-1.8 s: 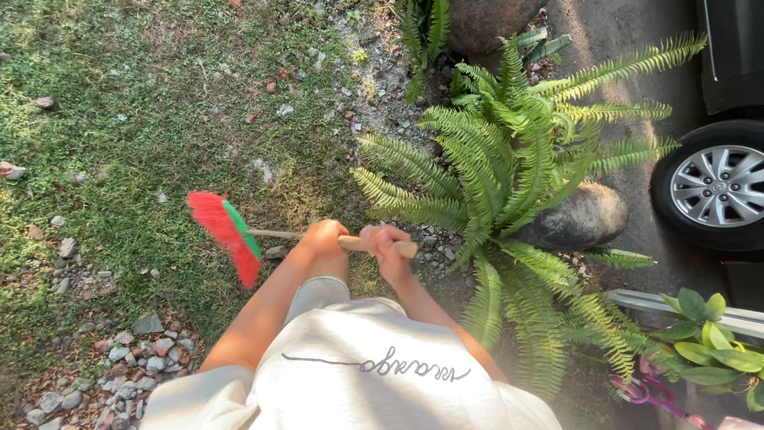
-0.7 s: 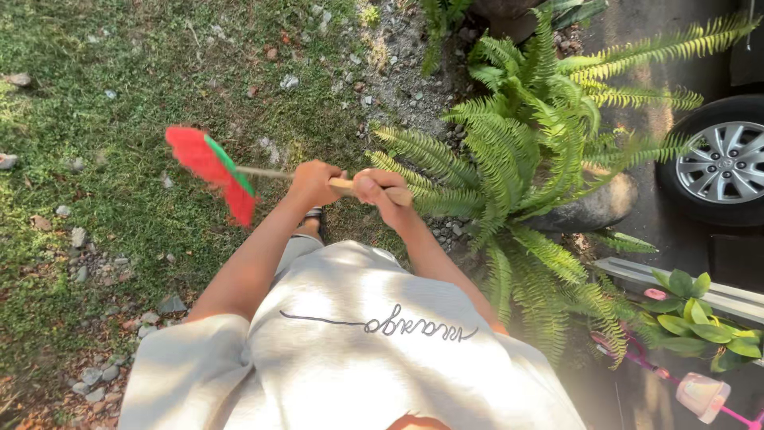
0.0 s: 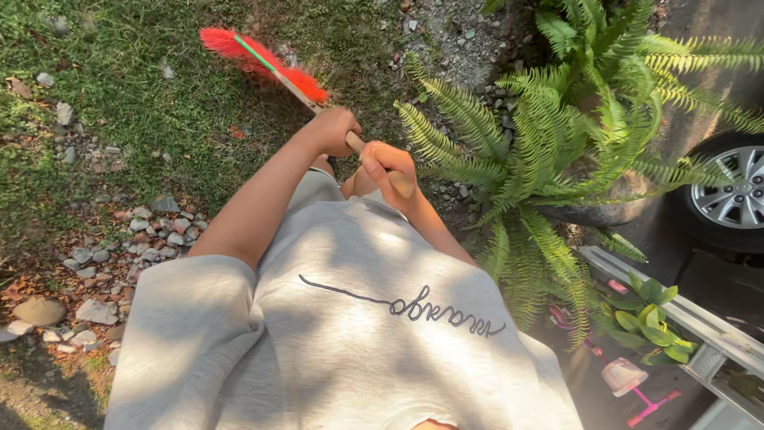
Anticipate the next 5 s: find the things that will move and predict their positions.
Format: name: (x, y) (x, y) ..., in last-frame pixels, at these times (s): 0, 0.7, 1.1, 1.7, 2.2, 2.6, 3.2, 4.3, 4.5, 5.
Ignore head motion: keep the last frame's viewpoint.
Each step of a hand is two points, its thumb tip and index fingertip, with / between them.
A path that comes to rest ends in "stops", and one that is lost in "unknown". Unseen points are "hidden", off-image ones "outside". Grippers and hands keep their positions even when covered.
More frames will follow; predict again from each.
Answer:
red-bristled broom with wooden handle: (308, 103) outside outside outside outside outside outside hidden hidden outside
left hand: (351, 146)/(349, 142) (437, 34)/(412, 23) outside outside outside outside outside outside outside outside
right hand: (366, 163)/(375, 174) (389, 81)/(407, 87) outside outside outside outside unknown

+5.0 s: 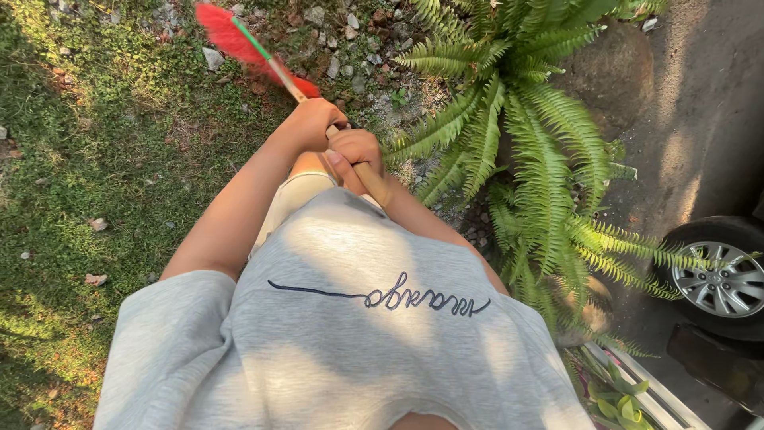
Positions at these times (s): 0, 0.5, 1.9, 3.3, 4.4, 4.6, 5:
red-bristled broom with wooden handle: (297, 93) outside outside outside outside outside outside
left hand: (334, 139)/(336, 132) (373, 19)/(358, 20) outside outside outside outside outside
right hand: (330, 153)/(349, 166) (325, 46)/(353, 65) outside outside outside outside outside

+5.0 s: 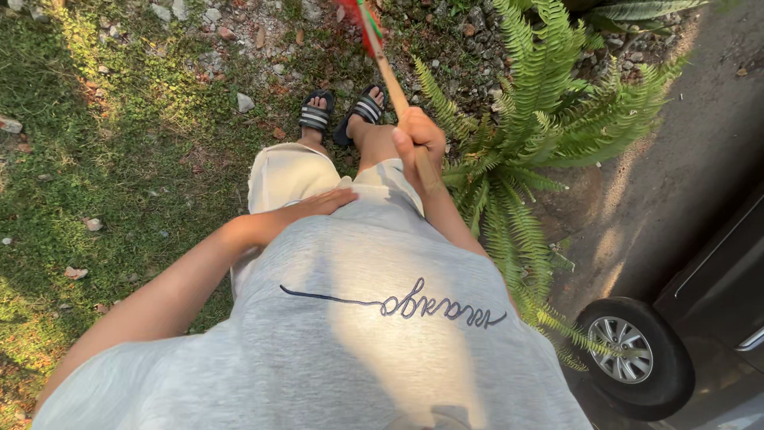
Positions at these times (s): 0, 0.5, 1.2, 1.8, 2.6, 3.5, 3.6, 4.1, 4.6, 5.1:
red-bristled broom with wooden handle: (389, 79) (348, 108) (383, 27) outside outside outside outside outside outside outside
left hand: (337, 222)/(354, 188) (420, 150)/(409, 125) (401, 77)/(387, 79) outside outside outside outside outside outside outside
right hand: (395, 131)/(404, 143) (492, 157)/(494, 173) (404, 138)/(423, 129) (572, 44)/(572, 64) outside outside outside outside outside outside

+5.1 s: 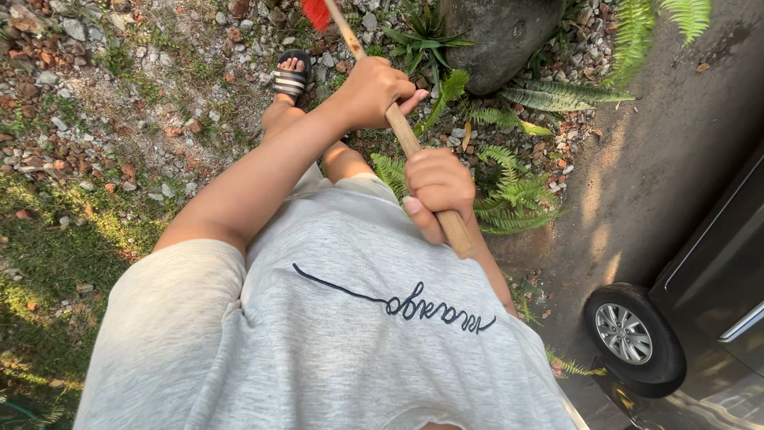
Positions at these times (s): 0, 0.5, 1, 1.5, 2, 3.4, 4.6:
red-bristled broom with wooden handle: (357, 50) (333, 29) (395, 1) (306, 24) (354, 37) (308, 29) outside
left hand: (418, 97)/(393, 101) (356, 96)/(353, 89) (425, 72)/(397, 64) (381, 85)/(363, 88) (377, 96)/(365, 95) (391, 93)/(368, 98) (321, 33)/(302, 34)
right hand: (403, 193)/(419, 200) (341, 127)/(355, 141) (363, 103)/(378, 117) (396, 132)/(394, 146) (331, 129)/(342, 141) (400, 175)/(400, 183) (229, 59)/(250, 76)

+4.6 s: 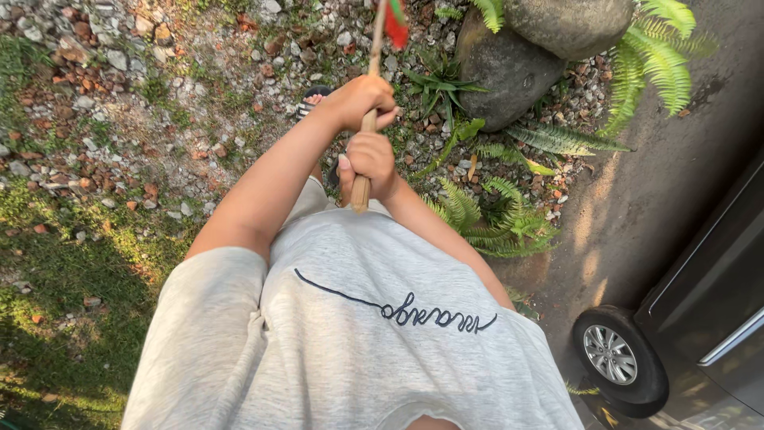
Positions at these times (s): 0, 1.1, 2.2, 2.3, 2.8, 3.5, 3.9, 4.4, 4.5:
red-bristled broom with wooden handle: (375, 64) outside outside outside outside outside outside hidden hidden
left hand: (392, 115)/(375, 114) (321, 27)/(313, 27) outside outside outside outside outside outside outside
right hand: (343, 154)/(356, 166) (284, 42)/(299, 55) outside unknown

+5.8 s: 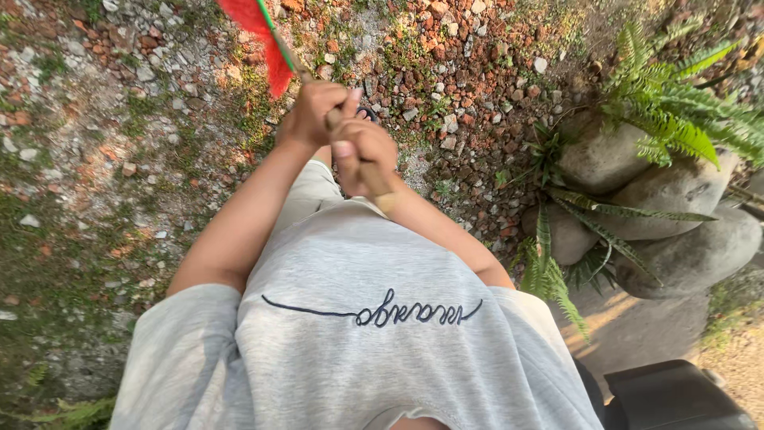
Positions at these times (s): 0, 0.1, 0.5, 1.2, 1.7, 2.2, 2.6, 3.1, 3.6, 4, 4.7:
red-bristled broom with wooden handle: (304, 79) (327, 62) outside outside outside outside outside outside outside outside outside
left hand: (362, 96)/(339, 113) (394, 87)/(367, 104) (367, 53)/(345, 60) outside outside outside outside outside outside outside outside
right hand: (337, 140)/(346, 155) (364, 144)/(376, 152) (275, 75)/(297, 95) outside outside outside outside outside outside unknown

